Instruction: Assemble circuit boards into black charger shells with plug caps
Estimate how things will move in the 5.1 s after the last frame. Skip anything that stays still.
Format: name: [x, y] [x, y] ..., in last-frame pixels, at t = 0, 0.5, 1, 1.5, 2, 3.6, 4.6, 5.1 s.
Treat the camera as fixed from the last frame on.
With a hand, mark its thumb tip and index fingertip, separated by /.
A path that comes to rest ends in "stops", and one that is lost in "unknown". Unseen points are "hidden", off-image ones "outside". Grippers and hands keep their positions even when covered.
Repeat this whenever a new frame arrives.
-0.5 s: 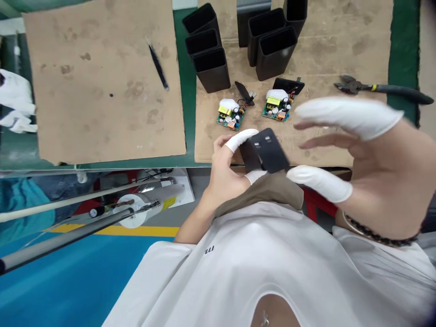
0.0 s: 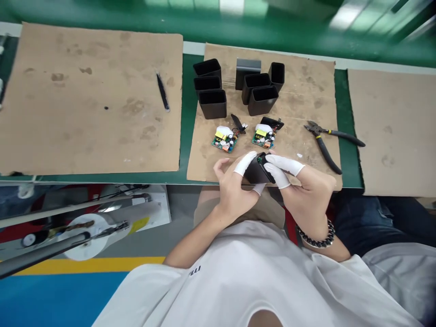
black charger shell with circuit board and plug cap: [260, 169] [262, 170] [311, 163] [300, 159] [288, 175] [271, 151] [264, 164] [268, 168]
left hand: [259, 175]/[257, 154] [255, 178]/[257, 155] [251, 181]/[247, 159] [246, 179]/[251, 161] [298, 189]/[290, 150] [278, 160]/[267, 130] [264, 174]/[259, 152] [249, 179]/[249, 158]
right hand: [271, 165]/[265, 160] [253, 181]/[268, 167] [291, 175]/[309, 164] [298, 170]/[309, 161] [299, 169]/[278, 171] unknown

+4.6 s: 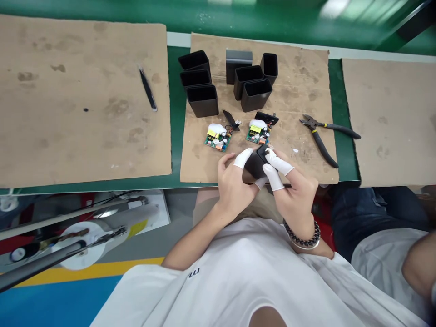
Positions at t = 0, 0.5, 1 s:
left hand: [260, 173]/[254, 150] [245, 178]/[244, 158] [252, 183]/[246, 154]
right hand: [266, 169]/[259, 154] [259, 174]/[257, 160] [258, 169]/[254, 161]

